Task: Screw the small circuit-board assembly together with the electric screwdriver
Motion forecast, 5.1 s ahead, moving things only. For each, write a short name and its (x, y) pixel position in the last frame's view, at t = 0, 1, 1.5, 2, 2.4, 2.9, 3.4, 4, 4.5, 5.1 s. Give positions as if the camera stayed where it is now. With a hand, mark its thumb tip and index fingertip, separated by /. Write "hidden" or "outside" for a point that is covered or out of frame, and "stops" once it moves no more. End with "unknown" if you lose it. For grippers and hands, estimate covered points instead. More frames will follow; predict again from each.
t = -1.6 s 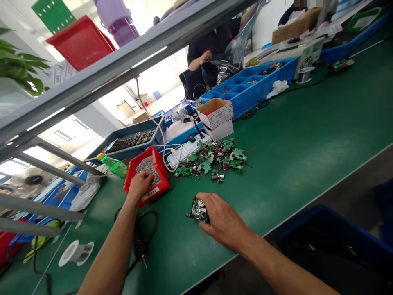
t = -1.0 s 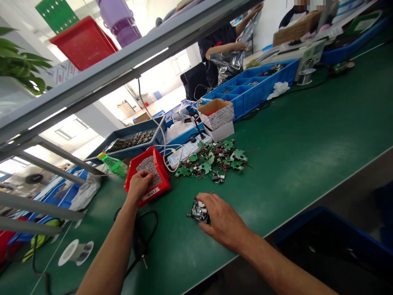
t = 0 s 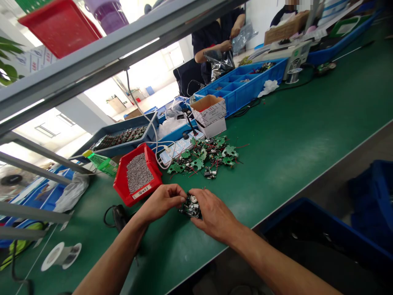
black electric screwdriver: (122, 223) (122, 223) (122, 223) (119, 233) (112, 182) (147, 175) (146, 175) (146, 178) stops
left hand: (186, 200)/(185, 200) (192, 205)/(188, 203) (154, 192)/(147, 195) (126, 215)/(124, 215) (128, 183)/(128, 172) (150, 184)/(163, 173) (150, 186)/(163, 175) (150, 195)/(168, 180) (144, 188)/(165, 176) (150, 195)/(168, 180)

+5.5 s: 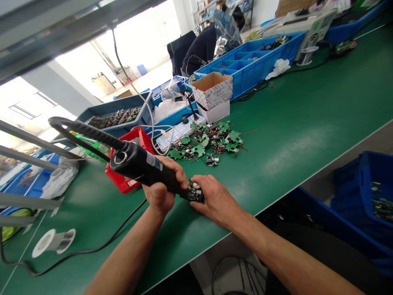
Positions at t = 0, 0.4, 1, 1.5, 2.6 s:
black electric screwdriver: (147, 169) (143, 164) (149, 166) (158, 167) (163, 158)
left hand: (154, 187)/(173, 168) (146, 178)/(168, 162) (155, 185)/(175, 166) (165, 186)/(179, 167) (175, 171)/(182, 161)

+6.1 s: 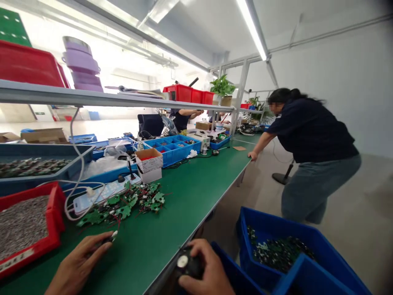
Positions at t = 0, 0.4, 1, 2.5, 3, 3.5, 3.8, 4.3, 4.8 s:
small green circuit board with red wire: (112, 237) (67, 247) (84, 261) (91, 262) (67, 249) (77, 264) (86, 269) stops
black square housing with round metal disc: (187, 265) (89, 278) (71, 279) (71, 279) (71, 279) (91, 264) (93, 268) stops
left hand: (110, 244)/(113, 236) (53, 258)/(66, 248) (74, 277)/(85, 255) (79, 281)/outside (55, 266)/(61, 260) (63, 279)/(68, 268) (75, 288)/(79, 278) (80, 287)/(82, 281) (81, 286)/(82, 281)
right hand: (185, 279)/(194, 259) outside/(92, 273) (93, 245)/(97, 250) (97, 250)/(104, 249) (94, 268)/(104, 237) (96, 286)/(104, 243) (98, 279)/(101, 254) (93, 284)/(99, 261) (94, 285)/(98, 263)

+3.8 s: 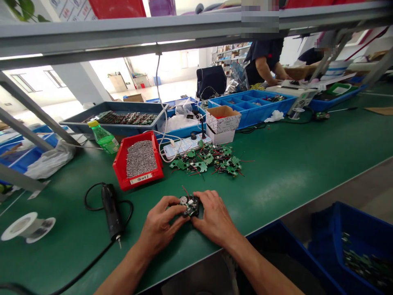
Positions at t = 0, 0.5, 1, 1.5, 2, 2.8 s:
right hand: (195, 214)/(193, 197) (193, 216)/(194, 201) (193, 216)/(193, 202) (193, 216)/(193, 201) (192, 215)/(196, 203) (198, 221)/(188, 210)

